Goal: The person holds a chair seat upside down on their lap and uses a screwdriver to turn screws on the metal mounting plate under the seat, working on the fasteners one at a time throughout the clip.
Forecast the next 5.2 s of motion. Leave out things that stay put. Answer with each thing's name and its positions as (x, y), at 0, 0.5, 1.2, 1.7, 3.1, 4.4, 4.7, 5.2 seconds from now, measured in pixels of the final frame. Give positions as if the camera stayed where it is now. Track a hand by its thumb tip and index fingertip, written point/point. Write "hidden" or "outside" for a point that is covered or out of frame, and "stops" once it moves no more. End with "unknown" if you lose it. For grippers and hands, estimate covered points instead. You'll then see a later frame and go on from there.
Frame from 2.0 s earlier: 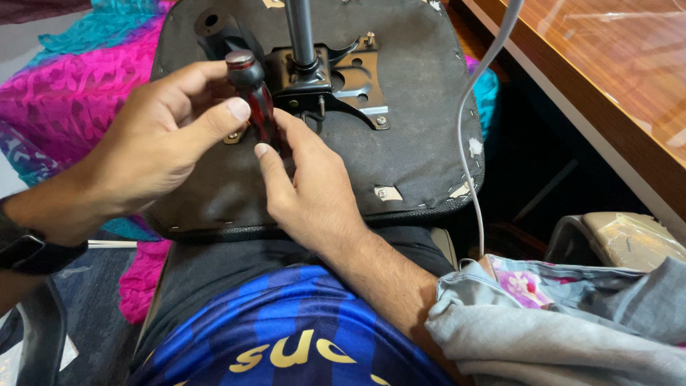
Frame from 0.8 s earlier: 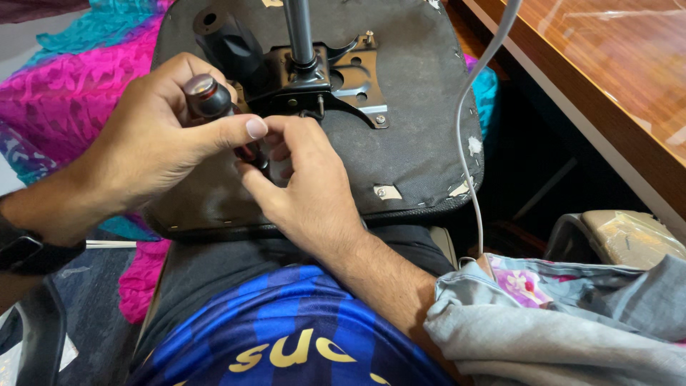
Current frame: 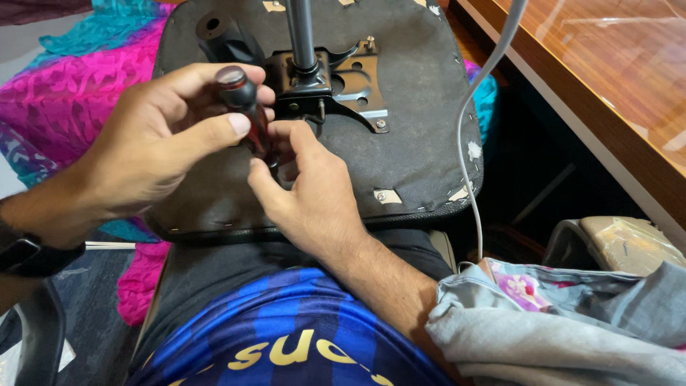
left hand: (234, 129)/(249, 85) (234, 126)/(249, 73) (243, 129)/(257, 84) (241, 129)/(260, 91) (247, 127)/(239, 87) (250, 130)/(251, 81) (253, 135)/(241, 103) (246, 122)/(258, 98)
right hand: (253, 164)/(266, 134) (257, 164)/(271, 133) (254, 163)/(267, 130) (250, 165)/(265, 137) (246, 164)/(262, 135) (257, 156)/(261, 114) (252, 158)/(255, 130) (265, 141)/(263, 114)

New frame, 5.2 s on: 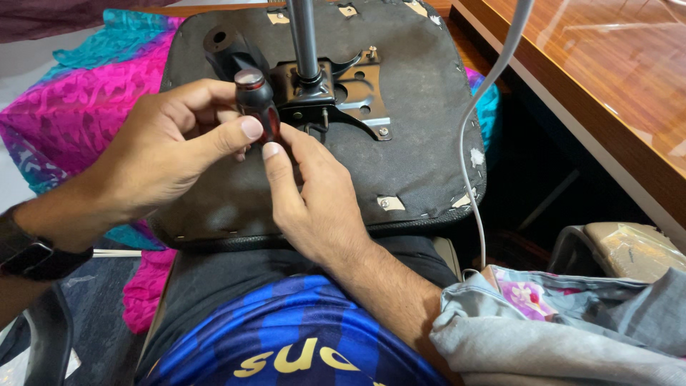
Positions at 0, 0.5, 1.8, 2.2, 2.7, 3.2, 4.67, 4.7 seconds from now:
red and black screwdriver: (268, 124) (273, 128) (252, 142) (247, 142) (238, 145) (240, 140) (260, 126) (258, 129)
left hand: (251, 130)/(263, 107) (242, 122)/(255, 69) (257, 141)/(251, 105) (244, 134)/(258, 97) (255, 129)/(249, 121) (255, 140)/(237, 117) (248, 134)/(256, 91) (250, 135)/(255, 88)
right hand: (269, 149)/(267, 123) (262, 159)/(268, 121) (250, 176)/(257, 145) (253, 179)/(267, 158) (246, 178)/(260, 158) (246, 174)/(268, 153) (255, 167)/(262, 129) (253, 168)/(263, 129)

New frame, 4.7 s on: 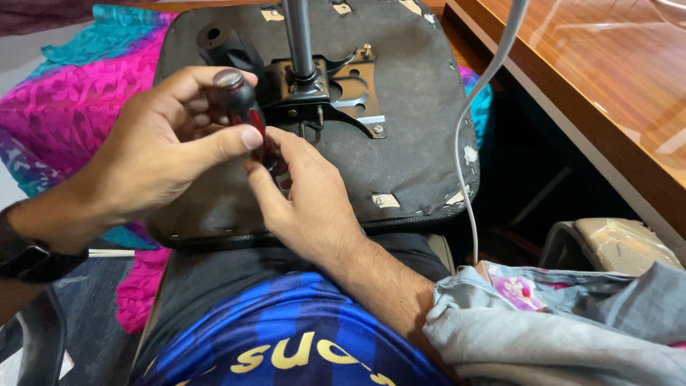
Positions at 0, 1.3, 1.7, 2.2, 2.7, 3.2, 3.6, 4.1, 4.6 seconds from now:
red and black screwdriver: (254, 128) (258, 140) (255, 138) (250, 141) (237, 144) (256, 126) (251, 132) (255, 134) (244, 141)
left hand: (246, 134)/(250, 87) (254, 130)/(245, 98) (241, 118)/(248, 91) (243, 116)/(246, 77) (248, 122)/(234, 100) (250, 148)/(272, 117) (256, 150)/(265, 125) (244, 133)/(250, 77) (247, 130)/(237, 102)
right hand: (249, 166)/(259, 128) (250, 169)/(263, 148) (252, 173)/(269, 157) (252, 174)/(266, 154) (247, 178)/(260, 155) (262, 167)/(264, 144) (254, 173)/(251, 142) (254, 172)/(256, 144) (245, 175)/(257, 153)

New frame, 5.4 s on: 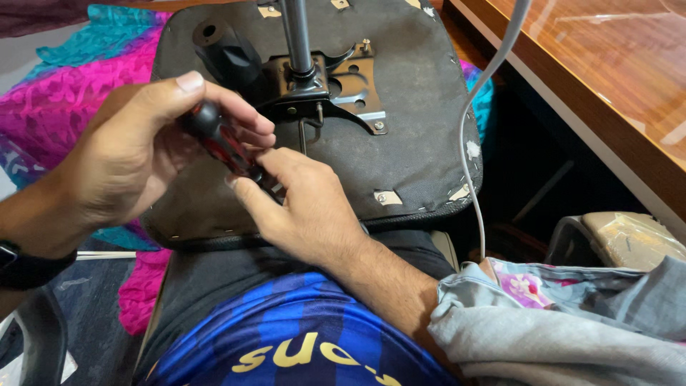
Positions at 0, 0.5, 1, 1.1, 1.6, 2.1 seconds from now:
left hand: (188, 82)/(246, 118) (206, 76)/(211, 145) (218, 93)/(224, 140) (221, 92)/(223, 141) (231, 103)/(243, 118) (228, 112)/(212, 99)
right hand: (238, 185)/(243, 167) (233, 189)/(244, 166) (235, 186)/(243, 163) (233, 187)/(243, 162) (237, 183)/(248, 147) (238, 179)/(251, 146)

